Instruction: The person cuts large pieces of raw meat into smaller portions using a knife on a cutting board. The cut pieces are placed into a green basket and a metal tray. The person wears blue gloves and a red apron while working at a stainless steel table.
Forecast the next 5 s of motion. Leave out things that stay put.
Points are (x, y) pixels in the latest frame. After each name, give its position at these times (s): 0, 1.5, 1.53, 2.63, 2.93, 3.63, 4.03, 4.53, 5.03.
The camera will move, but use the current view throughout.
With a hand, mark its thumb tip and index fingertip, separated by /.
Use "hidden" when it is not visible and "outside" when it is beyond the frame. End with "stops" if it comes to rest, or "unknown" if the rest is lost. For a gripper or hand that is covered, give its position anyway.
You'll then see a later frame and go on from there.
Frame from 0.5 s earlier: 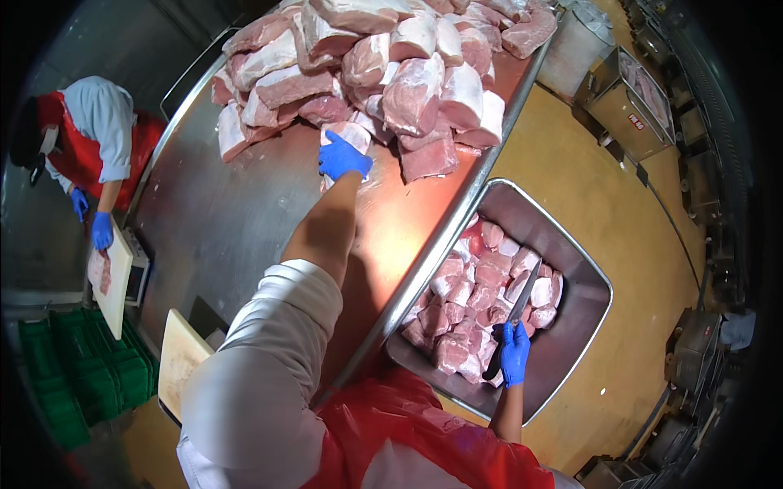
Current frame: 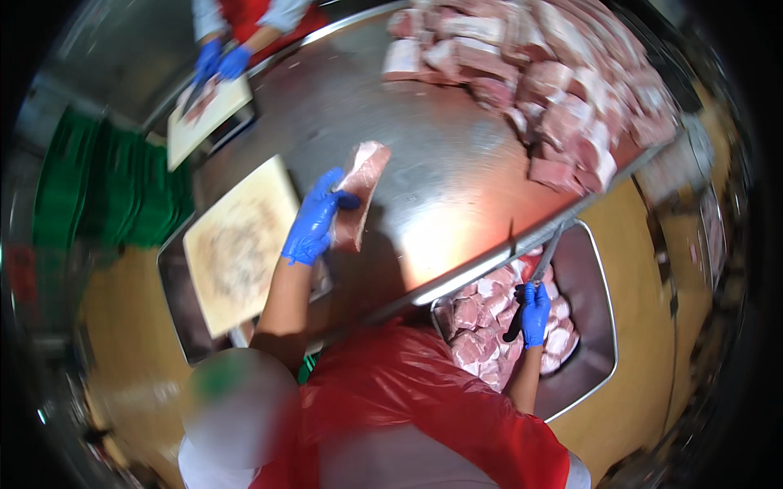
large slab of raw pork: (360, 193) (240, 265) (240, 265) (240, 265) (240, 265) (239, 264) (223, 283) stops
long knife with black handle: (540, 271) (430, 311) (420, 306) (247, 289) (262, 297) (322, 249) (365, 266) (234, 303) (298, 273)
left hand: (353, 200)/(350, 176) (226, 312)/(207, 302) (229, 313)/(210, 306) (238, 304)/(230, 301) (235, 315)/(228, 314) (259, 278)/(250, 222) (246, 333)/(251, 317) (255, 315)/(249, 314) (262, 325)/(254, 324)
right hand: (528, 284)/(523, 286) (416, 324)/(417, 323) (405, 324)/(408, 323) (271, 318)/(271, 304) (288, 318)/(285, 307) (333, 279)/(340, 279) (372, 292)/(380, 291) (262, 313)/(256, 304) (325, 278)/(320, 272)

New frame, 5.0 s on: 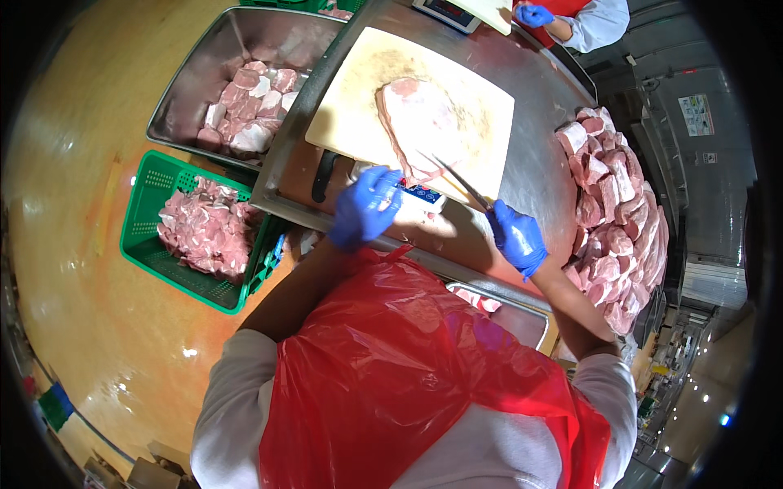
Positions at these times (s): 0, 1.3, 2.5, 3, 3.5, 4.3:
long knife with black handle: (469, 188) (468, 125) (454, 198) (408, 166) (470, 177) (504, 152)
left hand: (399, 191)/(399, 183) (413, 123)/(389, 90) (365, 170)/(359, 152) (362, 166)/(360, 161) (198, 200)/(190, 188) (425, 180)/(428, 170)
right hand: (493, 217)/(495, 211) (462, 135)/(454, 145) (480, 237)/(481, 228) (433, 196)/(434, 184) (485, 189)/(484, 181) (508, 182)/(507, 187)

